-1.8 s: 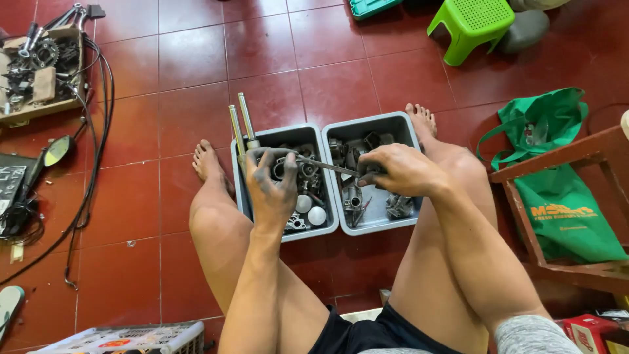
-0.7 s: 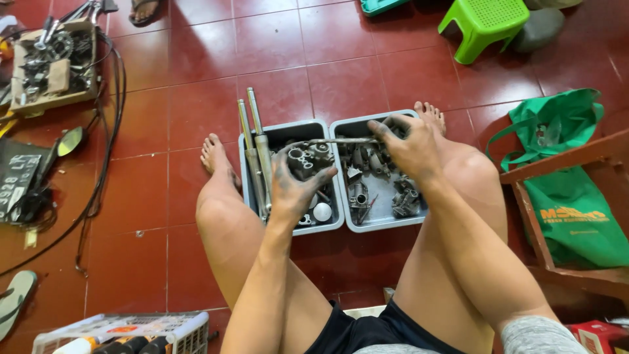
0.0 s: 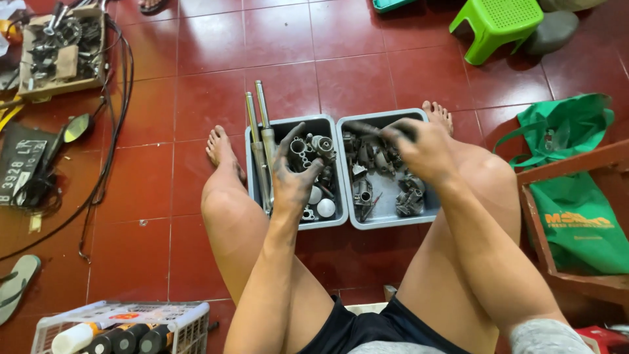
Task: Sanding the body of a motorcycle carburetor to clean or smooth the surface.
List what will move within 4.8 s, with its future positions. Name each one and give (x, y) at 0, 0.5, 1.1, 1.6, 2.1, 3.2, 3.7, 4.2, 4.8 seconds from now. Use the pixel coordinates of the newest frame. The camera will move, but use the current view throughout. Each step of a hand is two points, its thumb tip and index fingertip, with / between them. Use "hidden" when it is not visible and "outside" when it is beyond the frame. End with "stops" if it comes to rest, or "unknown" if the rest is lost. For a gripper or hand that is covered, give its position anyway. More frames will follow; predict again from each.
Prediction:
grey metal carburetor body: (309, 150) (304, 145) (288, 141) (282, 146) (288, 149) (324, 170) (291, 156) (290, 164) (316, 156)
metal ring wrench: (366, 129) (359, 139) (331, 156) (322, 172) (331, 161) (347, 180) (343, 178) (383, 175) (362, 150)
left hand: (334, 159)/(297, 128) (318, 155)/(283, 131) (293, 132)/(267, 132) (275, 131)/(258, 140) (287, 130)/(278, 138) (353, 170)/(319, 160) (292, 146)/(279, 142) (289, 151)/(272, 147) (339, 159)/(297, 144)
right hand: (390, 131)/(385, 127) (379, 141)/(377, 142) (346, 171)/(342, 171) (331, 194)/(320, 167) (360, 184)/(347, 167) (336, 186)/(331, 175) (375, 217)/(363, 195) (393, 152)/(392, 139) (343, 148)/(340, 157)

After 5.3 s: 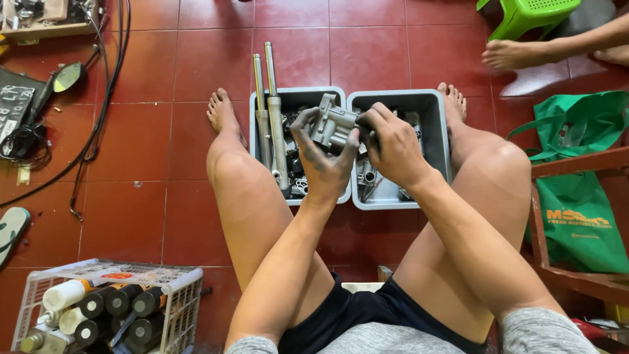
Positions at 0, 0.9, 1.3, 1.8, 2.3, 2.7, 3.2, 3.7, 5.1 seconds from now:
grey metal carburetor body: (334, 125) (341, 127) (337, 123) (309, 125) (301, 119) (296, 118) (287, 116) (281, 118) (308, 122)
metal ring wrench: (372, 135) (388, 126) (387, 125) (407, 104) (366, 113) (356, 119) (344, 137) (338, 147) (358, 134)
left hand: (354, 132)/(316, 110) (362, 138)/(323, 107) (359, 132)/(315, 105) (319, 114)/(297, 119) (319, 107)/(284, 112) (307, 107)/(278, 113) (306, 103)/(270, 107) (307, 101)/(270, 107) (317, 102)/(294, 105)
right hand: (364, 129)/(358, 125) (364, 120)/(364, 135) (366, 123)/(366, 136) (401, 87)/(396, 106) (397, 117)/(390, 108) (376, 129)/(371, 118) (367, 154)/(364, 165) (361, 177)/(362, 185) (372, 159)/(370, 137)

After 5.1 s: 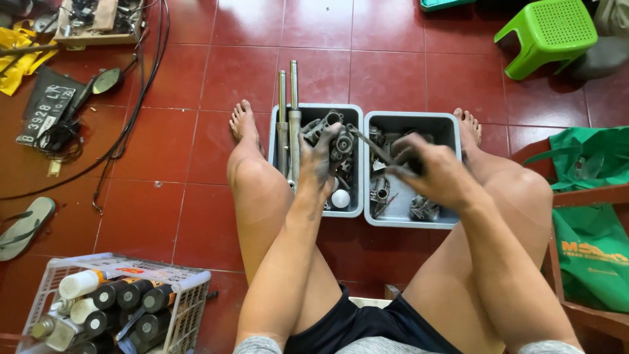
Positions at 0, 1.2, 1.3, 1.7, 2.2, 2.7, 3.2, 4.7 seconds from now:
grey metal carburetor body: (331, 135) (331, 132) (335, 136) (379, 170) (354, 142) (356, 143) stops
metal ring wrench: (377, 149) (370, 140) (385, 129) (374, 128) (389, 129) (396, 129) (394, 137) (393, 152)
left hand: (342, 116)/(319, 118) (335, 120)/(334, 125) (343, 125)/(338, 125) (413, 191)/(391, 161) (358, 138)/(339, 137) (371, 141)/(341, 125) (368, 141)/(338, 127) (374, 146)/(344, 127)
right hand: (390, 174)/(389, 153) (383, 158)/(374, 155) (404, 136)/(406, 125) (378, 140)/(377, 138) (377, 146)/(381, 144) (377, 146)/(379, 150) (379, 147)/(385, 149) (388, 152)/(387, 149)

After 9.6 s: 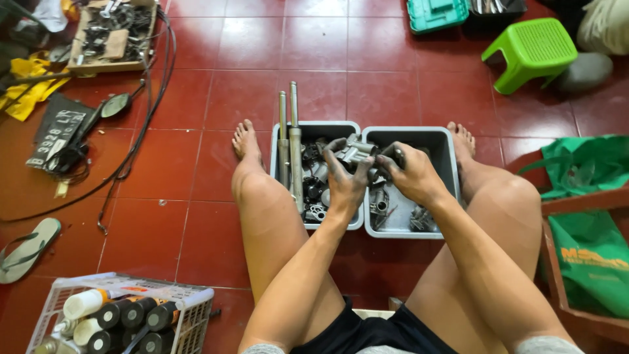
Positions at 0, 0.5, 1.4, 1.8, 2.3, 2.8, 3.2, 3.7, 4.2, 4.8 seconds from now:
grey metal carburetor body: (357, 155) (363, 152) (372, 150) (364, 148) (361, 147) (348, 157) (340, 162) (350, 164) (368, 155) (342, 142)
metal ring wrench: (399, 155) (410, 153) (424, 152) (413, 161) (454, 153) (448, 154) (405, 189) hidden hidden hidden
small metal part with yellow plastic end: hidden hidden hidden hidden (403, 156) (408, 154) hidden hidden hidden (398, 203)
left hand: (371, 154)/(342, 137) (377, 156)/(346, 137) (384, 142)/(358, 137) (368, 144)/(350, 142) (365, 139)/(350, 137) (349, 145)/(333, 143) (339, 149)/(324, 149) (347, 150)/(334, 148) (351, 141)/(359, 137) (329, 132)/(332, 125)
right hand: (380, 158)/(382, 159) (386, 157)/(385, 157) (400, 158)/(396, 148) (396, 162)/(390, 148) (418, 148)/(412, 139) (420, 148)/(419, 140) (405, 187)/(405, 179) (406, 203)/(406, 203) (399, 194)/(402, 197) (396, 144)/(402, 104)

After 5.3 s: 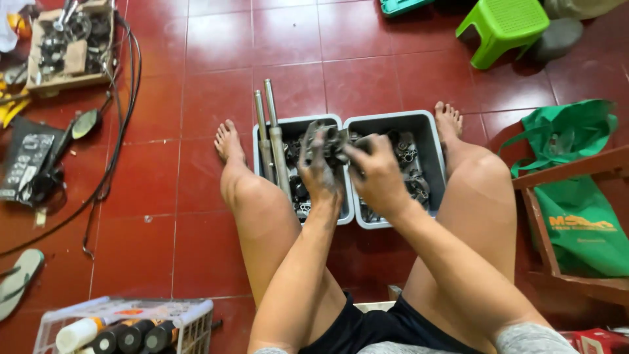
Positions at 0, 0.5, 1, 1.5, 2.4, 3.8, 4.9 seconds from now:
grey metal carburetor body: (328, 146) (333, 142) (315, 147) (309, 143) (332, 149) (344, 140) (327, 151)
dark piece of sandpaper: (357, 148) (365, 135) hidden hidden (361, 137) (395, 116) (353, 143)
left hand: (322, 128)/(313, 120) (313, 127)/(325, 131) (302, 142)/(311, 143) (289, 139)/(296, 141) (328, 128)/(326, 132) (330, 130)/(335, 125) (305, 122)/(328, 132)
right hand: (350, 164)/(344, 149) (372, 141)/(354, 115) (346, 174)/(322, 148) (365, 178)/(330, 159) (342, 143)/(349, 135) (421, 93)/(396, 99) (342, 150)/(333, 136)

